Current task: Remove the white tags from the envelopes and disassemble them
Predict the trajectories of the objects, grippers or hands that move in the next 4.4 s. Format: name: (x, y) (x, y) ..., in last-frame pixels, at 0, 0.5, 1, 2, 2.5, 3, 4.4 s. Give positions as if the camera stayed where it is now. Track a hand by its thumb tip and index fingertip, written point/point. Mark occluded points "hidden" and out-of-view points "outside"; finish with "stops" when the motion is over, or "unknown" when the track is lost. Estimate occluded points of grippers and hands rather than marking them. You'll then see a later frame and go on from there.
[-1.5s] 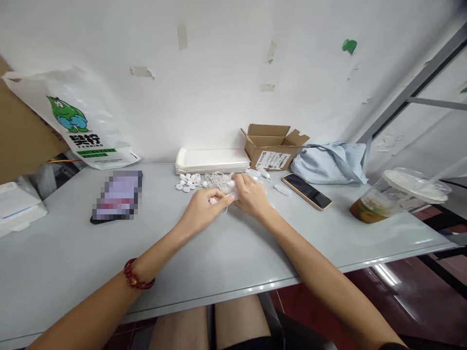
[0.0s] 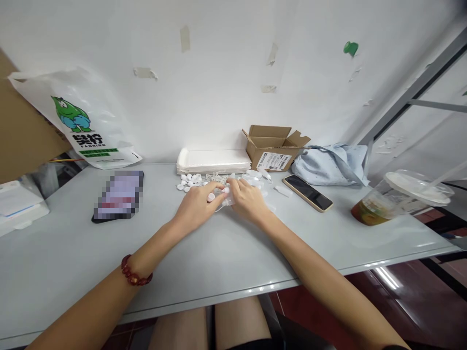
bunch of small translucent plastic bottles: (228, 195) (227, 196) (229, 194) (229, 192) (232, 185) stops
handful of small white caps: (212, 196) (212, 198) (209, 194) (207, 193) (205, 185) (160, 179) (184, 184)
left hand: (227, 193)/(226, 191) (225, 194)/(224, 191) (226, 191)/(221, 198) (226, 191)/(218, 200) (208, 179)/(207, 188) (153, 167)/(157, 167) (170, 166)/(178, 168)
right hand: (235, 194)/(227, 185) (234, 198)/(227, 189) (234, 196)/(231, 191) (237, 192)/(233, 190) (245, 189)/(239, 185) stops

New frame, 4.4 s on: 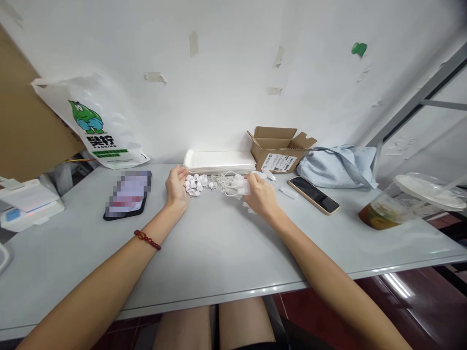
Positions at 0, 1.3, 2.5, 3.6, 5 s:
bunch of small translucent plastic bottles: (240, 185) (241, 185) (243, 185) (236, 190) (232, 192)
right hand: (251, 191)/(245, 183) (246, 189)/(244, 183) (241, 189)/(245, 187) (230, 201)/(233, 199) (231, 206)/(234, 204)

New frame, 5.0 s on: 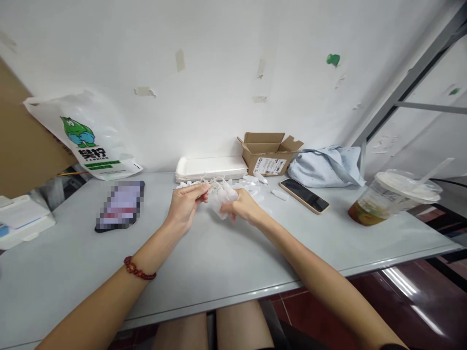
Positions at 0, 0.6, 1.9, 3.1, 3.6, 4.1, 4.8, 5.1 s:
bunch of small translucent plastic bottles: (223, 197) (226, 197) (251, 176) (258, 178) hidden hidden hidden hidden
handful of small plastic nozzle tips: (207, 189) (199, 192) (194, 190) hidden hidden hidden hidden hidden
left hand: (211, 186)/(210, 189) (200, 186)/(202, 187) (199, 179)/(200, 183) (274, 231)/(268, 202) (273, 216)/(265, 186) (266, 211)/(256, 185) stops
right hand: (223, 211)/(225, 209) (224, 209)/(226, 208) (245, 183)/(249, 184) (257, 183)/(261, 182) (251, 189)/(252, 185) (249, 194)/(246, 182) (254, 200)/(252, 182) (262, 183)/(263, 179)

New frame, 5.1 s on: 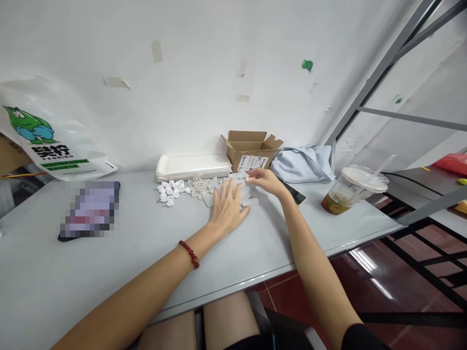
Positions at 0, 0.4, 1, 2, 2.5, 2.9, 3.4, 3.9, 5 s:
bunch of small white-capped bottles: hidden hidden hidden hidden hidden hidden (225, 170) (204, 189) (234, 260)
small white-capped plastic bottle: hidden (261, 187) hidden (256, 164) (256, 163) (260, 165) (246, 170) hidden hidden
left hand: (247, 206)/(240, 185) (247, 206)/(240, 185) (247, 206)/(239, 185) (245, 204)/(236, 184) (224, 179)/(229, 177) (226, 180)/(231, 181) (221, 175)/(220, 175) (215, 187)/(213, 195) (226, 273)/(226, 266)
right hand: (246, 180)/(247, 176) (261, 180)/(257, 175) (245, 181)/(237, 171) (253, 165)/(253, 163) (253, 163)/(252, 164) (255, 164)/(253, 164) (240, 169)/(241, 171) (230, 168)/(224, 173) (254, 228)/(252, 209)

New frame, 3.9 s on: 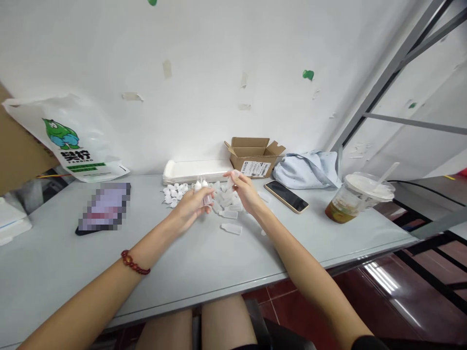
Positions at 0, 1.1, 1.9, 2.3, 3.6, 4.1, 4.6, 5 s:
bunch of small white-capped bottles: (204, 193) (230, 263) (206, 187) hidden (207, 197) (214, 196) stops
left hand: (215, 191)/(213, 199) (221, 275)/(222, 269) (213, 191)/(206, 193) unknown
right hand: (230, 173)/(225, 178) (253, 233)/(252, 214) (223, 174)/(233, 180) (253, 183)/(253, 180) (205, 215)/(204, 208) (209, 211)/(213, 207) (211, 212)/(212, 206) (213, 208)/(216, 204)

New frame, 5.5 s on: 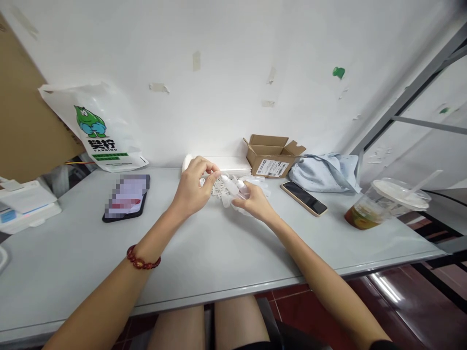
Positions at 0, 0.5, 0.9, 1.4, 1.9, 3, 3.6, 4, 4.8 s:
left hand: (219, 172)/(219, 177) (225, 179)/(228, 183) (231, 186)/(233, 191) (219, 177)/(220, 184) (223, 183)/(222, 192) (233, 196)/(230, 196) (233, 195)/(231, 196) (233, 197)/(229, 200) (234, 199)/(231, 197)
right hand: (234, 201)/(239, 195) (227, 203)/(234, 194) (236, 200)/(240, 195) (243, 196)/(240, 191) (247, 197)/(240, 193) (236, 199)/(243, 197) stops

